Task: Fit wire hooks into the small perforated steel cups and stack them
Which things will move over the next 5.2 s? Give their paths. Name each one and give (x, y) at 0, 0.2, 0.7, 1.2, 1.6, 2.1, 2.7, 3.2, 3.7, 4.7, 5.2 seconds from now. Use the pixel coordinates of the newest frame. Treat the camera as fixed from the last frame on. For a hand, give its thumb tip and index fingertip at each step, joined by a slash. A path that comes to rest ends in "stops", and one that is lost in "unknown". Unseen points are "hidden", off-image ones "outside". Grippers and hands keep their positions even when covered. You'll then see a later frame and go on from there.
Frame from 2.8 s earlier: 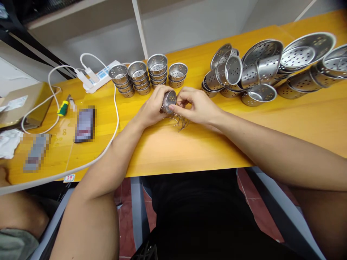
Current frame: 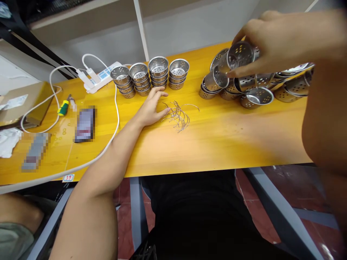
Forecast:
small perforated steel cup: hidden (216, 61) (170, 101) (169, 99) (169, 99) (168, 98) (159, 90) (183, 78) (181, 62) stops
small perforated steel cup: (216, 79) (216, 79) (216, 79) (216, 79) (216, 79) (216, 79) (216, 79) hidden hidden (217, 79) (173, 102)
left hand: (168, 110)/(168, 96) (173, 113)/(170, 89) (176, 116)/(173, 90) (175, 113)/(171, 89) (176, 113)/(171, 89) (174, 112)/(168, 87) (165, 103)/(155, 82) (174, 114)/(168, 87) (168, 108)/(166, 90) (168, 109)/(167, 92) (176, 117)/(172, 87)

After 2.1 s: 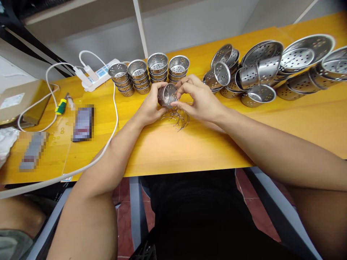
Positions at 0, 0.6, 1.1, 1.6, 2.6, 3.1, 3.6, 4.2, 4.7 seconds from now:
small perforated steel cup: (167, 96) (158, 88) (182, 76) (181, 59) stops
small perforated steel cup: (217, 76) (217, 76) hidden hidden (218, 76) (173, 101) (166, 98) (169, 98) (169, 98)
left hand: (174, 110)/(168, 84) (164, 101)/(154, 80) (174, 112)/(168, 85) (168, 107)/(166, 88) (167, 107)/(167, 90) (176, 116)/(172, 84) (173, 113)/(171, 87) stops
right hand: (169, 109)/(172, 99) (173, 115)/(172, 99) (175, 94)/(176, 62) (177, 75)/(180, 46) (204, 97)/(210, 73) (169, 113)/(168, 98) (173, 112)/(161, 98) (172, 112)/(170, 104) (170, 111)/(172, 101)

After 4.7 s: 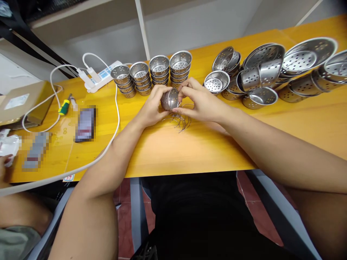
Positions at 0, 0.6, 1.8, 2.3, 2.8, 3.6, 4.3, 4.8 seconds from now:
small perforated steel cup: (170, 100) (171, 102) (115, 66) stops
small perforated steel cup: (216, 82) (216, 82) (216, 82) (216, 82) (216, 82) (213, 80) (170, 92) (169, 94)
left hand: (175, 115)/(173, 90) (177, 118)/(174, 93) (125, 77)/(99, 62) (122, 79)/(114, 64) (126, 84)/(126, 65) (160, 94)/(160, 85) (173, 109)/(168, 78) (171, 108)/(170, 82)
right hand: (171, 113)/(174, 103) (177, 115)/(180, 106) (172, 115)/(177, 109) (172, 115)/(177, 111) (172, 116)/(177, 111) (207, 89)/(207, 91) (173, 109)/(167, 103) (170, 102)/(176, 100)

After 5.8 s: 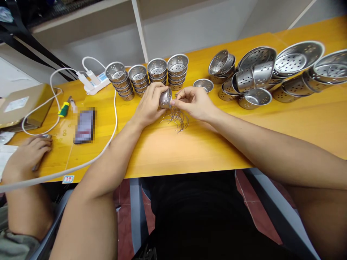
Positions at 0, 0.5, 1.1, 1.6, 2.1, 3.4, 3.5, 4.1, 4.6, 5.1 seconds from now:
small perforated steel cup: (165, 98) (165, 95) (181, 44) (178, 61) stops
small perforated steel cup: (203, 87) (203, 87) (203, 87) (203, 87) (203, 87) (166, 102) (167, 102) (161, 97) (169, 101) (154, 50)
left hand: (172, 110)/(168, 89) (170, 109)/(162, 83) (170, 111)/(168, 93) (168, 110)/(167, 95) (167, 110)/(167, 95) (174, 114)/(171, 92) (174, 113)/(171, 92) (171, 110)/(162, 88) (174, 114)/(171, 93) (165, 111)/(166, 96)
right hand: (166, 104)/(177, 102) (174, 115)/(175, 102) (173, 59)/(182, 31) (171, 70)/(178, 51) (190, 62)/(192, 55) (169, 111)/(171, 106) (169, 110)/(172, 106) (175, 106)/(178, 101) (166, 115)/(162, 93) (150, 61)/(152, 39)

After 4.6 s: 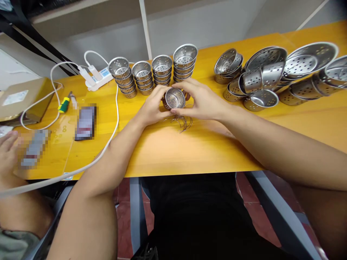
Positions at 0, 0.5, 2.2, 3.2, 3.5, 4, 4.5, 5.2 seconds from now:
small perforated steel cup: (174, 100) (161, 44) (162, 57) stops
small perforated steel cup: (227, 61) hidden (224, 46) (173, 94) (172, 96) (169, 96) (169, 96) (157, 42)
left hand: (179, 113)/(175, 91) (168, 109)/(170, 94) (168, 110)/(171, 96) (176, 106)/(175, 83) (179, 110)/(176, 86) (176, 107)/(171, 88) (176, 110)/(171, 88) (170, 108)/(170, 96)
right hand: (170, 113)/(167, 90) (156, 57)/(159, 33) (210, 72)/(218, 36) (173, 106)/(175, 96) (172, 107)/(178, 100) (174, 106)/(180, 101) (177, 113)/(178, 99) (158, 69)/(151, 24)

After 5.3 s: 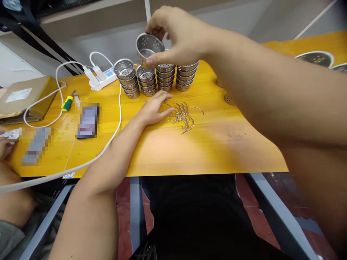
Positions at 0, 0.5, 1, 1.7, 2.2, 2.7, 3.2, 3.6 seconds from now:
small perforated steel cup: (150, 50) (145, 66) stops
small perforated steel cup: hidden hidden hidden (233, 69) (238, 67) (249, 64) (240, 65) (208, 77)
small perforated steel cup: hidden hidden hidden hidden (228, 79) (237, 76) (234, 77) (234, 77)
small perforated steel cup: hidden hidden hidden (271, 103) (285, 106) (284, 106) stops
pile of perforated steel cups: (292, 77) (292, 77) (292, 77) (297, 78) (302, 78) (308, 76) stops
left hand: (172, 109)/(174, 98) (171, 109)/(173, 99) (170, 110)/(172, 99) (171, 109)/(173, 100) (171, 109)/(173, 100) (171, 109)/(173, 101) (171, 109)/(173, 100) (183, 116)/(178, 81)
right hand: (150, 68)/(147, 35) (142, 79)/(142, 58) (173, 39)/(177, 27) (207, 94)/(215, 80) (213, 91)/(221, 80) (224, 86)/(232, 74) (239, 73)/(233, 68) (198, 90)/(192, 92)

